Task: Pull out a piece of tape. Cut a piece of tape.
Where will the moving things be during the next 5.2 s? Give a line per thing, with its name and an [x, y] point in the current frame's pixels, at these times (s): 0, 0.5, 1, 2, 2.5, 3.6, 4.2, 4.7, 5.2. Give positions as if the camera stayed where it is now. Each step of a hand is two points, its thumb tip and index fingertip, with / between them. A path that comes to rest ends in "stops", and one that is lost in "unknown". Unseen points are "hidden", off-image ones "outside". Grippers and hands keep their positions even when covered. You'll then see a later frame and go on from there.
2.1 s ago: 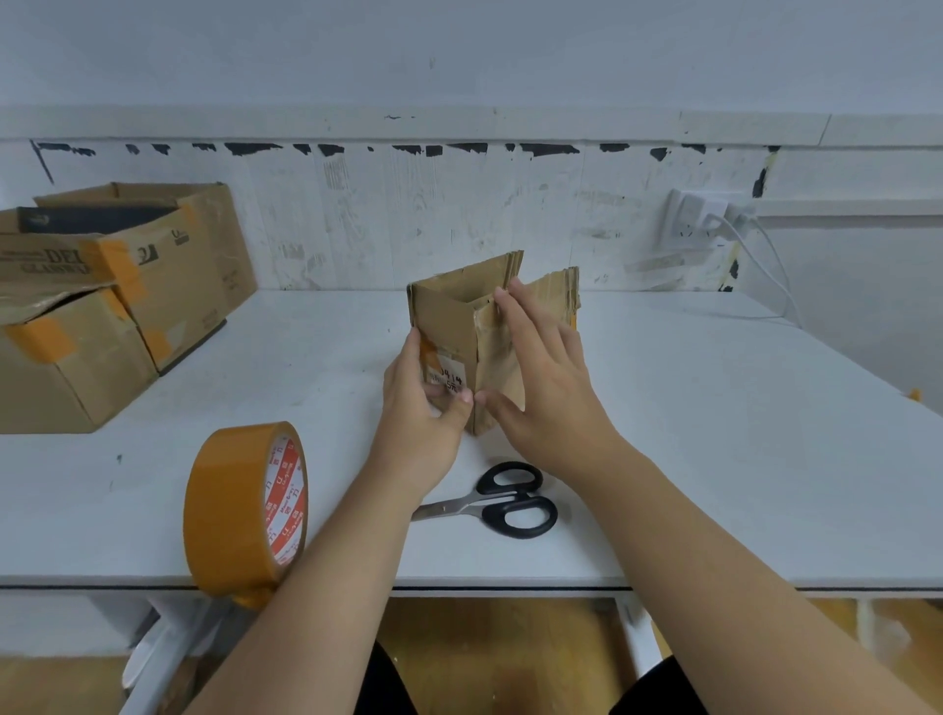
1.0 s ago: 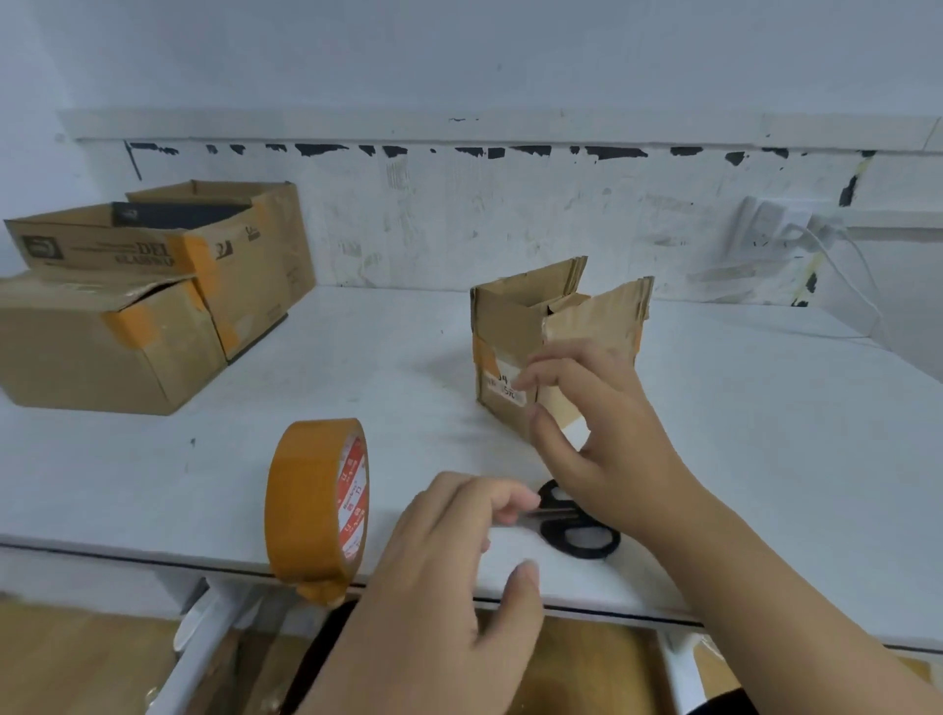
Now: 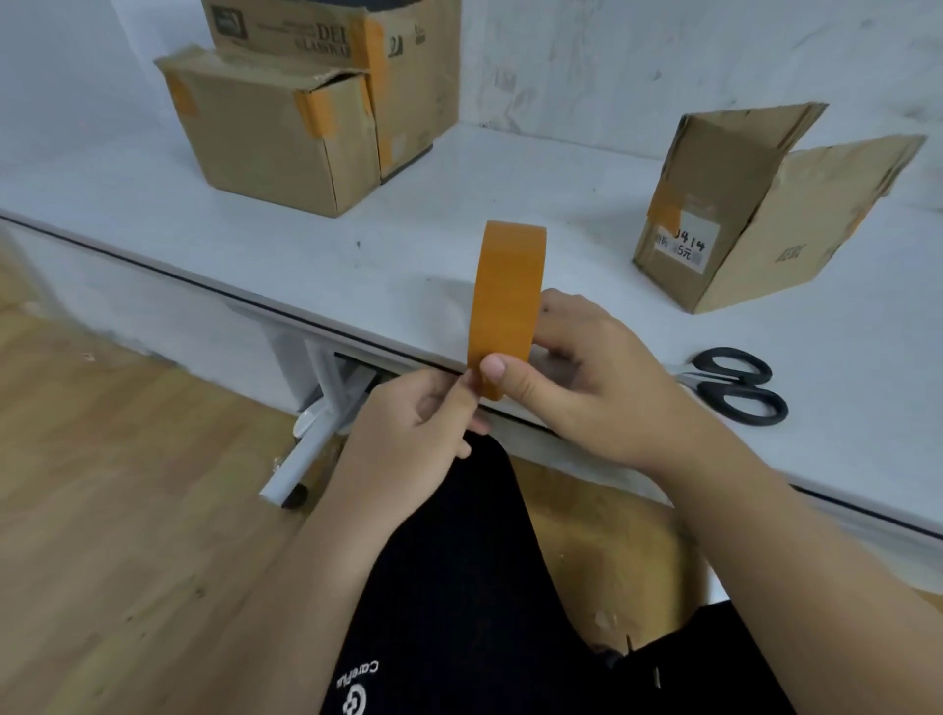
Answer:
orange tape roll: [507, 304] [507, 303] [502, 298] [515, 287] [515, 284] [522, 296] stops
black-handled scissors: [715, 380] [715, 380] [715, 380] [715, 380] [715, 380] [715, 380] [707, 377] [697, 426] [658, 473]
left hand: [478, 368]/[495, 394] [476, 372]/[495, 406] [475, 403]/[472, 447] [475, 446]/[465, 490] [499, 404]/[493, 440] [488, 425]/[502, 434] [498, 428]/[508, 441] stops
right hand: [483, 347]/[494, 379] [490, 351]/[500, 370] [490, 339]/[509, 360] [494, 351]/[502, 344] [494, 350]/[510, 352] [670, 357]/[634, 329] [735, 387]/[729, 360] [705, 451]/[716, 464] [713, 498]/[732, 481]

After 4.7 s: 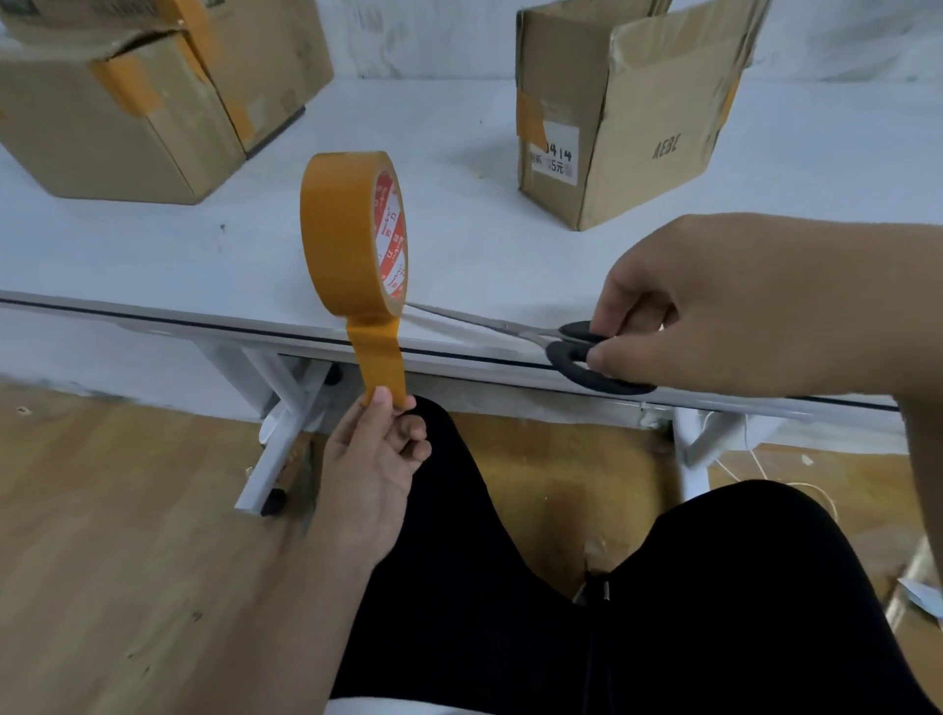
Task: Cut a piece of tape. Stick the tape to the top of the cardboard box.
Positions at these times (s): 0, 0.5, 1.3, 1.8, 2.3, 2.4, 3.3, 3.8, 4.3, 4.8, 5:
black-handled scissors: [557, 342] [549, 399] [489, 388] [449, 387] [614, 314] [618, 298] [632, 262] stops
piece of orange tape: hidden hidden hidden [408, 415] [483, 430] [506, 402] [632, 236] [603, 141] [613, 144] [603, 147] [606, 137]
left hand: [392, 388]/[406, 396] [392, 384]/[404, 398] [394, 393]/[407, 404] [416, 418]/[421, 434] [497, 460]/[494, 456] [525, 450]/[522, 425] [629, 225]/[656, 194] [596, 133]/[593, 150] [601, 133]/[616, 125] [588, 129]/[600, 122] [589, 123]/[601, 110]
right hand: [563, 365]/[584, 376] [596, 411]/[624, 390] [481, 395]/[531, 383] [444, 379]/[491, 387] [631, 320]/[642, 311] [631, 302]/[641, 290] [647, 198]/[643, 224] [625, 121]/[622, 142] [635, 126]/[632, 132] [625, 138]/[622, 142] [628, 132]/[628, 136]

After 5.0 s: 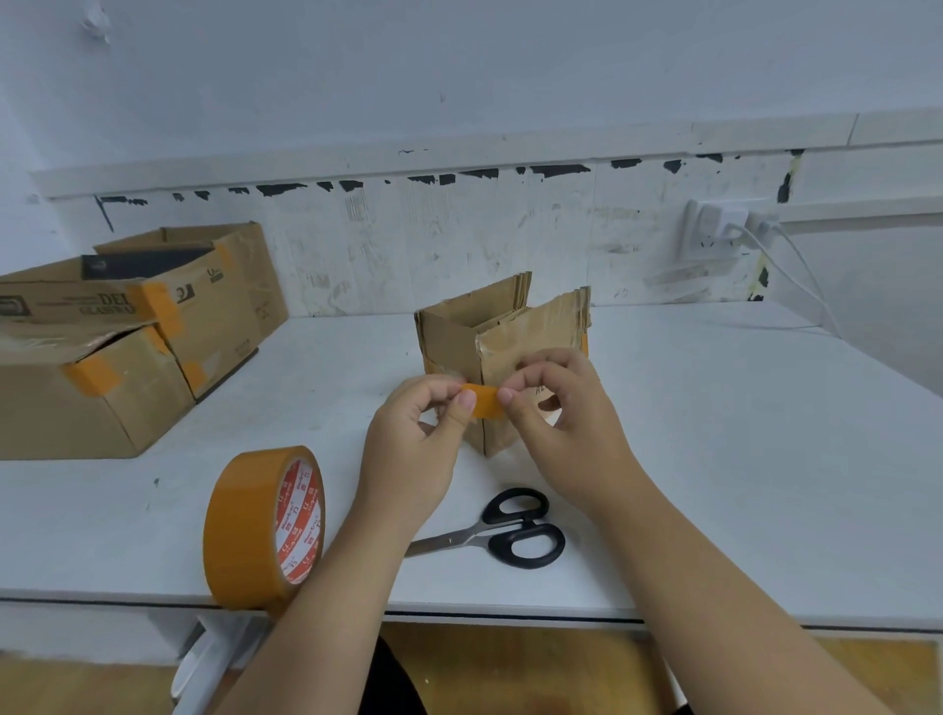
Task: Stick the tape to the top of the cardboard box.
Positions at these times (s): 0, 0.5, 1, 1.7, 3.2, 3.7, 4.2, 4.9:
left hand: [468, 391]/[475, 384] [475, 391]/[482, 389] [471, 384]/[477, 392] [469, 376]/[471, 377] [464, 401]/[468, 401] stops

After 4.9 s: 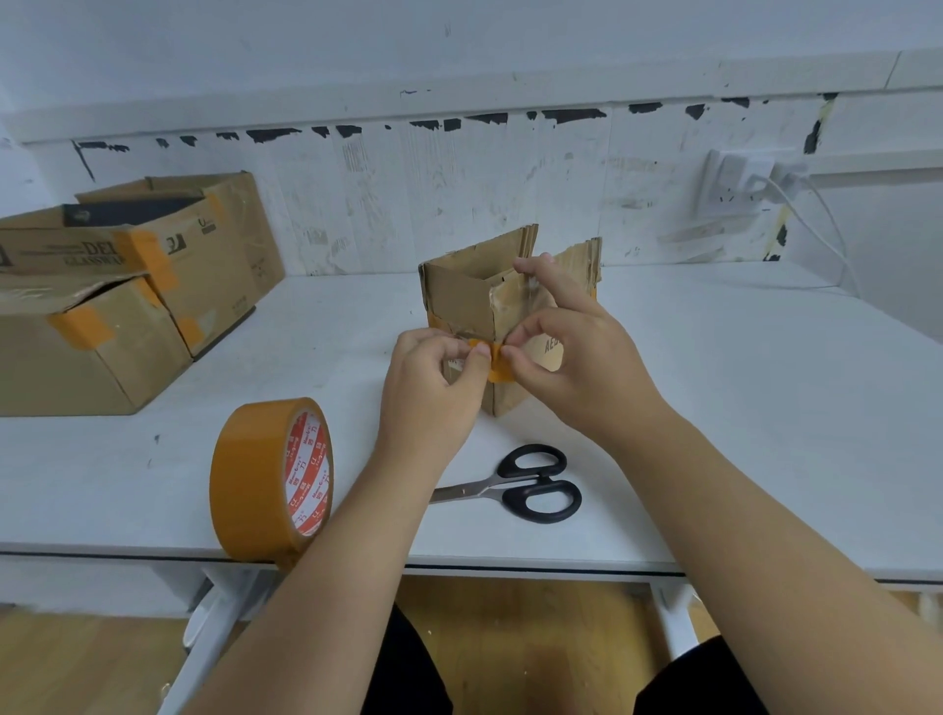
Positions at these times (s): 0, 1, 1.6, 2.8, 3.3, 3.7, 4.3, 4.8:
left hand: [479, 345]/[478, 354] [491, 366]/[488, 351] [483, 365]/[468, 346] [478, 337]/[467, 331] [483, 326]/[441, 289] [482, 348]/[450, 301] [475, 333]/[457, 311] [479, 351]/[462, 317]
right hand: [507, 351]/[512, 354] [502, 363]/[512, 355] [504, 364]/[516, 347] [505, 334]/[510, 305] [497, 336]/[508, 280] stops

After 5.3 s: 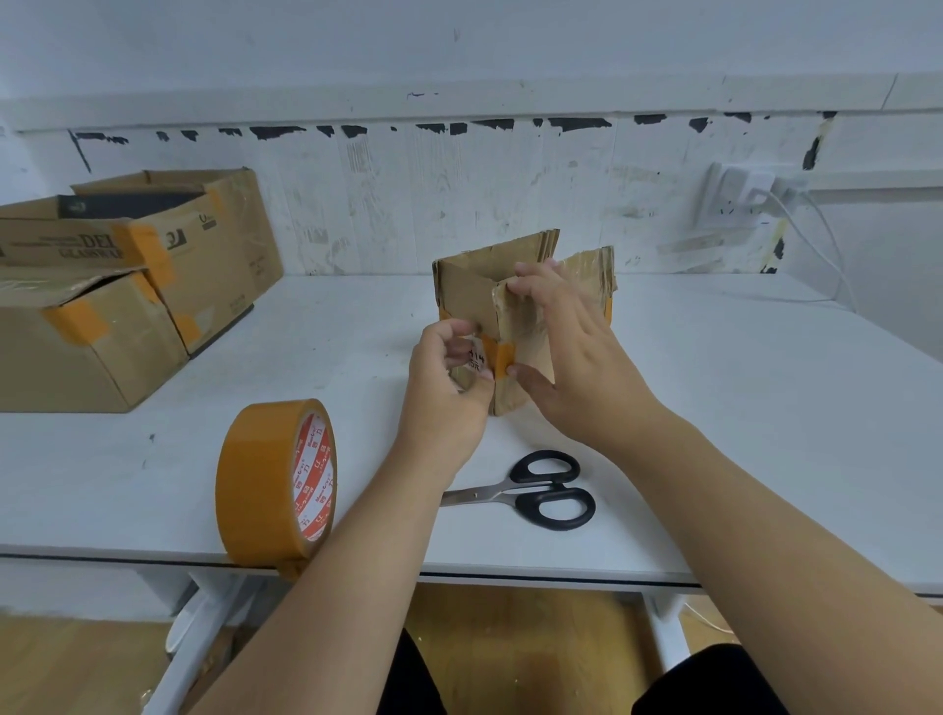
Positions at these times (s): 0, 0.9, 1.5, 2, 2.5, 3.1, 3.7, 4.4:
left hand: [488, 369]/[477, 324] [487, 335]/[469, 325] [486, 334]/[470, 324] [489, 350]/[473, 326] [489, 366]/[478, 335] [483, 360]/[475, 333] [485, 333]/[469, 328] [487, 365]/[483, 340]
right hand: [518, 366]/[516, 286] [515, 340]/[515, 291] [512, 340]/[516, 295] [502, 352]/[513, 298] [503, 369]/[512, 294] [519, 364]/[514, 296] [510, 341]/[512, 298] [502, 367]/[512, 301]

